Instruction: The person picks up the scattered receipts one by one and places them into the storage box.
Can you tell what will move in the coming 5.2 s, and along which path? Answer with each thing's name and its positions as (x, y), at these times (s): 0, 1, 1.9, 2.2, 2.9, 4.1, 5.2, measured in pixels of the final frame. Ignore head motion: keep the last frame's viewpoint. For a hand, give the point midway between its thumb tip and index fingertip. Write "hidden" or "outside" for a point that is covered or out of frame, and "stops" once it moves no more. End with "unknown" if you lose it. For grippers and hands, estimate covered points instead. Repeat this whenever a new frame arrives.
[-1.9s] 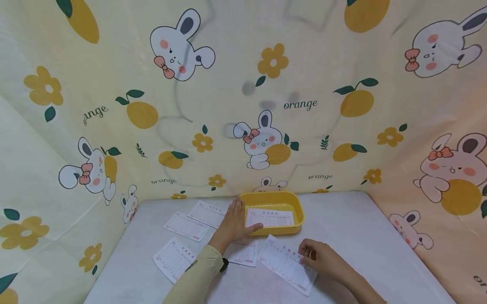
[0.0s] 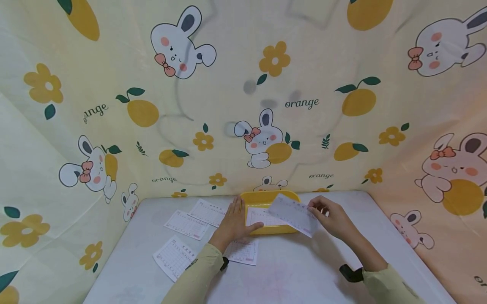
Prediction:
white paper receipt: (294, 215) (277, 200) (276, 204) (275, 205) (271, 210) (270, 218) (270, 218)
right hand: (313, 209) (296, 194) (293, 198) (292, 200) (289, 204) (293, 197) (289, 204)

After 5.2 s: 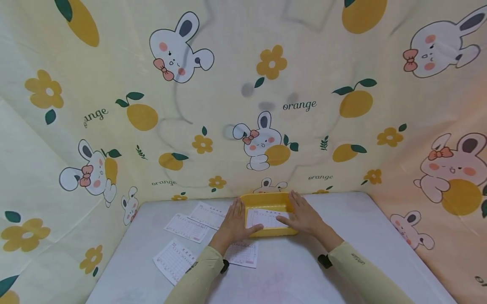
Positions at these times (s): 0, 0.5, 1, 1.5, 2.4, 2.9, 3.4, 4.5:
white paper receipt: (177, 262) (177, 262) (177, 262) (177, 262) (177, 262) (177, 262) (177, 262) (185, 267)

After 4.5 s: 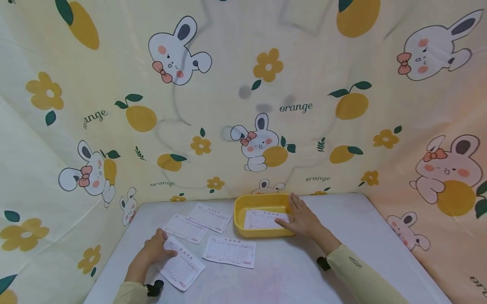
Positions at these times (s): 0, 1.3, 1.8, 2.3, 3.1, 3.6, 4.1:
white paper receipt: (180, 263) (181, 254) (180, 246) (185, 235) (212, 216) (226, 212) (239, 213)
left hand: (176, 246) (171, 232) (169, 229) (170, 222) (193, 212) (207, 210) (222, 207)

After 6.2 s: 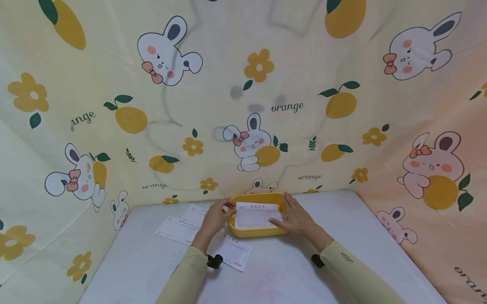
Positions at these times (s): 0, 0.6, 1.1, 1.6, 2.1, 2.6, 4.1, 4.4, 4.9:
left hand: (241, 208) (224, 217) (215, 225) (214, 234) (216, 238) (217, 240) (215, 239) (215, 239) (210, 234)

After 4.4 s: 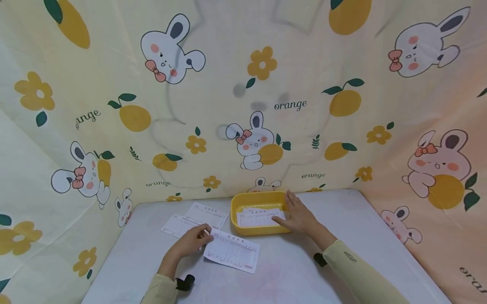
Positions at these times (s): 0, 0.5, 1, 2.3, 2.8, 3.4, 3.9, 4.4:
white paper receipt: (231, 251) (228, 247) (227, 237) (233, 212) (239, 210) (250, 210) (257, 211) (260, 213)
left hand: (218, 237) (213, 232) (210, 226) (219, 210) (226, 207) (236, 204) (242, 204) (247, 206)

